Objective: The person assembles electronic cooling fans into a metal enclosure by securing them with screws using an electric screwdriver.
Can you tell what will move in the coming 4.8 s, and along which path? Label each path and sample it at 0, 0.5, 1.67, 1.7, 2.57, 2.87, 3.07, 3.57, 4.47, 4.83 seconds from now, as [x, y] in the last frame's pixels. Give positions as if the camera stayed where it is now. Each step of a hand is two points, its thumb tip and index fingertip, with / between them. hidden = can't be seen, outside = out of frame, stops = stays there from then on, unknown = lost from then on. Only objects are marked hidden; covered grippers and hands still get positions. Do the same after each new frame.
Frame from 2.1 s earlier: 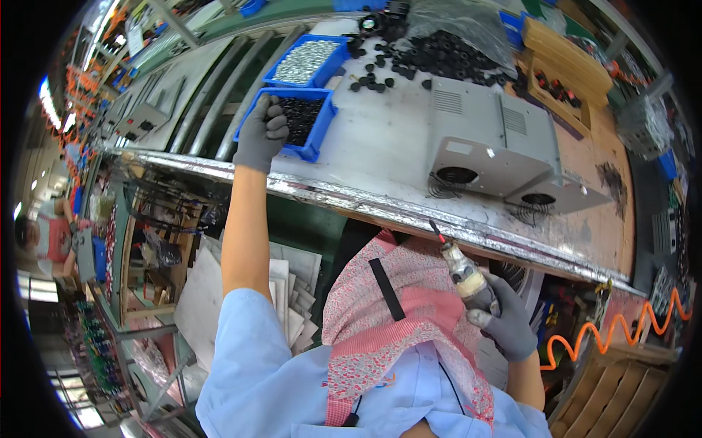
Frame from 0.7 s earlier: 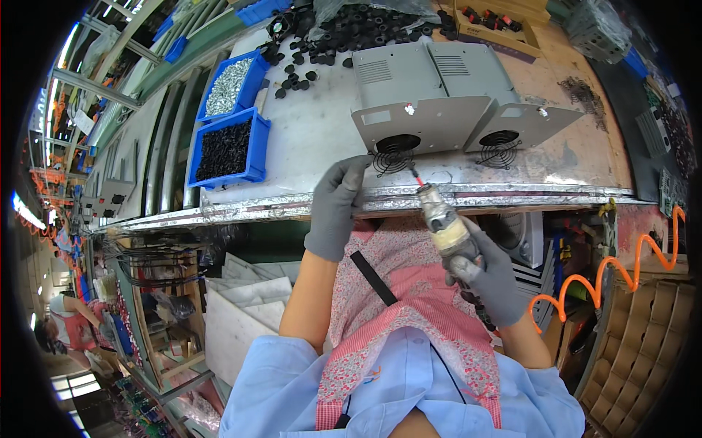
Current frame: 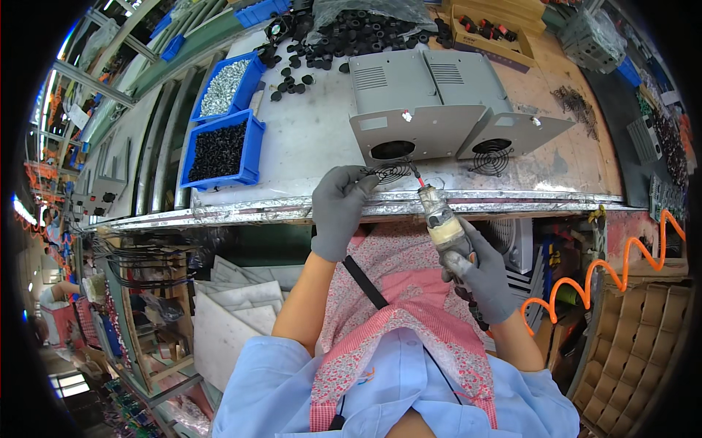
pneumatic screwdriver with taped body: [446, 232] [452, 220] [479, 243] [478, 243] [461, 228] [447, 254] [423, 257] [410, 263] [419, 263] [432, 266]
gray metal enclosure panel with fan: [404, 109] [404, 109] [394, 128] [395, 128] [397, 118] stops
round black wire fan grille: [391, 172] [430, 151] hidden hidden [410, 164] [404, 165] [404, 165] [404, 165] [404, 165] [409, 158]
handful of small black screws: hidden hidden hidden hidden hidden [328, 166] [337, 199] hidden hidden hidden
left hand: [373, 180]/[365, 176] [358, 145]/[359, 144] [420, 158]/[425, 156] [422, 158]/[427, 157] [390, 141]/[398, 131] [332, 157]/[333, 142] [326, 182]/[343, 171] [334, 189]/[360, 200] [348, 196]/[373, 196] [392, 164]/[373, 144]
right hand: [450, 259]/[452, 224] [453, 246]/[460, 211] [478, 263]/[491, 229] [479, 258]/[490, 226] [479, 224]/[467, 201] [459, 263]/[454, 226] [432, 274]/[428, 234] [420, 280]/[417, 235] [437, 278]/[426, 237] [448, 288]/[438, 238]

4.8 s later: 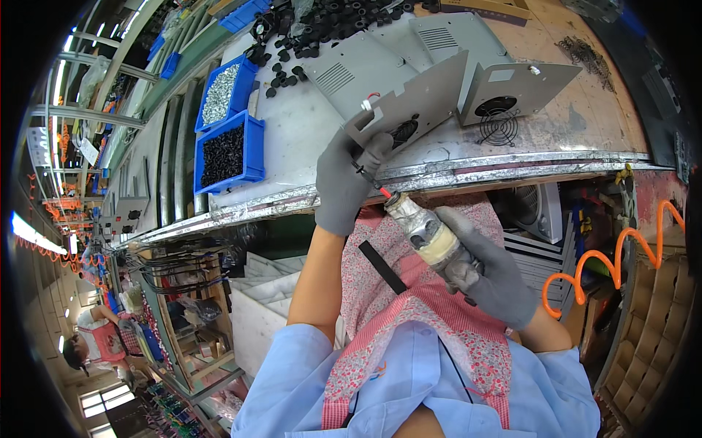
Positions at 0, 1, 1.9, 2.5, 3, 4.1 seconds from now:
pneumatic screwdriver with taped body: [437, 245] [442, 232] [425, 227] [428, 232] [416, 232] [433, 232]
left hand: [384, 142]/[367, 123] [396, 168]/[398, 127] [403, 157]/[387, 143] [404, 151]/[386, 132] [403, 141]/[383, 121] [297, 150]/[316, 142]
right hand: [453, 269]/[443, 213] [451, 253]/[448, 203] [458, 218]/[425, 206] [436, 241]/[433, 207] [433, 234]/[423, 206] [439, 235]/[439, 204]

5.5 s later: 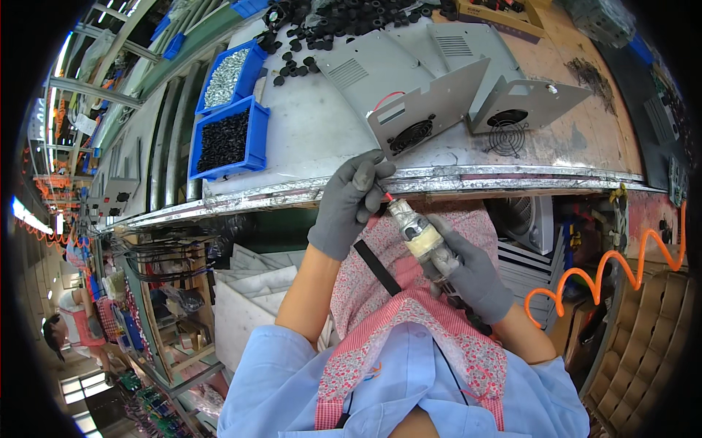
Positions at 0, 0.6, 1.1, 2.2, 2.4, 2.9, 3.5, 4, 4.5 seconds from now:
pneumatic screwdriver with taped body: [424, 243] [439, 222] [437, 227] [422, 237] [424, 238] [432, 237] [468, 215] [470, 206] [480, 204]
left hand: [363, 166]/[376, 156] [371, 140]/[384, 146] [318, 130]/[347, 129] [357, 158]/[377, 170] [362, 159]/[378, 170] [369, 159]/[393, 164] [392, 151]/[377, 131] [408, 156]/[404, 138] [410, 157]/[402, 136]
right hand: [438, 254]/[430, 222] [447, 232]/[444, 204] [447, 235]/[441, 212] [434, 251]/[429, 216] [436, 252]/[430, 221] [447, 245]/[438, 215] [476, 222]/[472, 196] [481, 200]/[472, 184] [494, 200]/[485, 178]

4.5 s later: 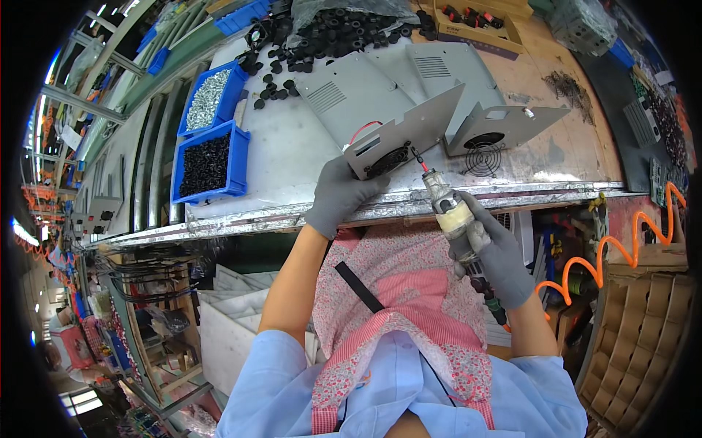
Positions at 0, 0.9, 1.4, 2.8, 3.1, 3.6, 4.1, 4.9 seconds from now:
pneumatic screwdriver with taped body: [457, 224] [455, 225] [460, 237] [452, 253] [435, 259] [447, 257] [515, 225] [517, 227]
gray metal enclosure panel with fan: [382, 114] [375, 111] [365, 112] stops
round black wire fan grille: [388, 161] [380, 155] [361, 152] stops
left hand: [387, 180]/[379, 159] [381, 176]/[375, 155] [253, 156]/[270, 152] [269, 175]/[282, 179] [367, 178]/[380, 186] [400, 173]/[398, 178] [458, 168]/[445, 156] [456, 165]/[451, 154]
right hand: [471, 221]/[462, 198] [488, 214]/[452, 202] [477, 235]/[463, 214] [462, 262]/[455, 229] [448, 272]/[439, 230] [461, 265]/[451, 228] [522, 235]/[522, 207] [526, 235]/[524, 209]

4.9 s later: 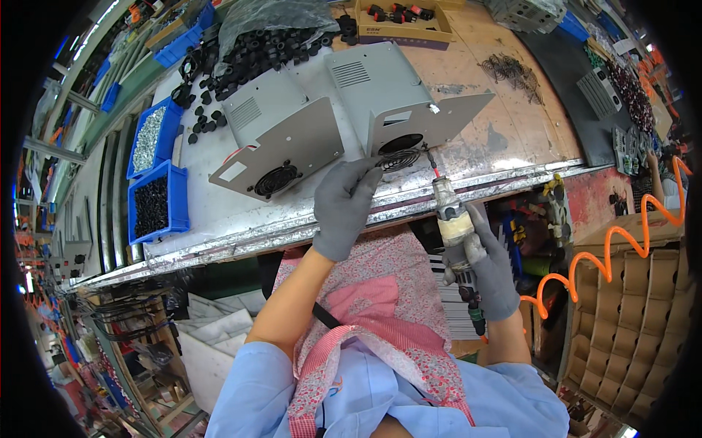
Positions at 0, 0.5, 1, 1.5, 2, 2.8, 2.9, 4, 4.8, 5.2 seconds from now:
pneumatic screwdriver with taped body: [456, 229] [460, 219] [462, 213] [485, 203] [495, 228] [488, 231] [489, 234] [458, 262] [424, 264] [423, 264]
gray metal enclosure panel with fan: [401, 106] [401, 106] [401, 106] [403, 104] [407, 126] stops
round black wire fan grille: [398, 160] [439, 142] [434, 141] [436, 143] [434, 150] [430, 163] stops
left hand: [379, 174]/[375, 163] [346, 149]/[349, 146] [370, 140]/[360, 131] [419, 118]/[425, 115] [436, 150]/[437, 152] [425, 148]/[429, 151] [425, 149]/[431, 150] [341, 171]/[351, 158] [338, 203]/[358, 189] [345, 205]/[359, 183]
right hand: [466, 237]/[463, 207] [468, 228]/[466, 197] [471, 218]/[470, 189] [493, 209]/[492, 180] [505, 235]/[500, 205] [520, 219]/[488, 204] [519, 225]/[487, 208] [476, 264]/[460, 237] [444, 275]/[428, 239] [440, 276]/[424, 241]

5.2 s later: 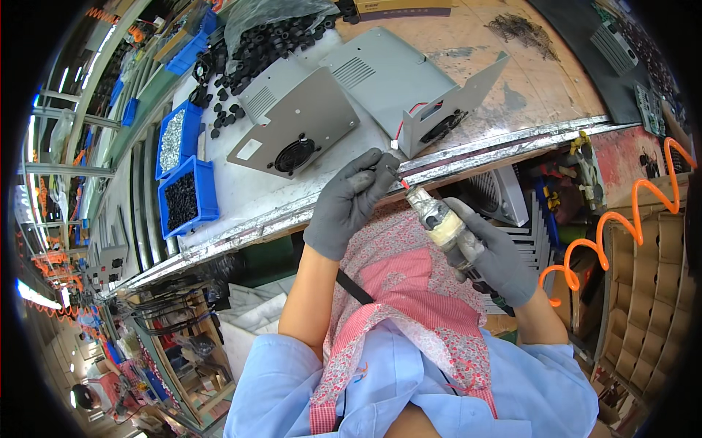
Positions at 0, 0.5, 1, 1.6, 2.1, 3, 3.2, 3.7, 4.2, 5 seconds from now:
pneumatic screwdriver with taped body: [446, 229] [435, 234] [429, 234] [437, 218] [446, 170] [458, 210] [472, 223] [473, 211] [474, 216] [447, 229]
round black wire fan grille: [443, 127] [443, 127] [443, 127] [443, 127] [440, 132] [424, 133] [427, 130] [430, 128] stops
left hand: [365, 176]/[377, 154] [352, 160]/[375, 156] [353, 161]/[375, 158] [355, 166]/[385, 151] [415, 161]/[419, 126] [418, 160]/[404, 139] [415, 155]/[406, 132] [428, 164]/[411, 130] [417, 156]/[397, 137] [366, 175]/[380, 157]
right hand: [464, 240]/[447, 206] [451, 243]/[438, 206] [442, 244]/[430, 206] [441, 244]/[444, 187] [462, 188]/[452, 151] [461, 245]/[455, 197] [472, 246]/[468, 212] [476, 222]/[471, 205] [490, 211]/[466, 222] [453, 242]/[448, 223]

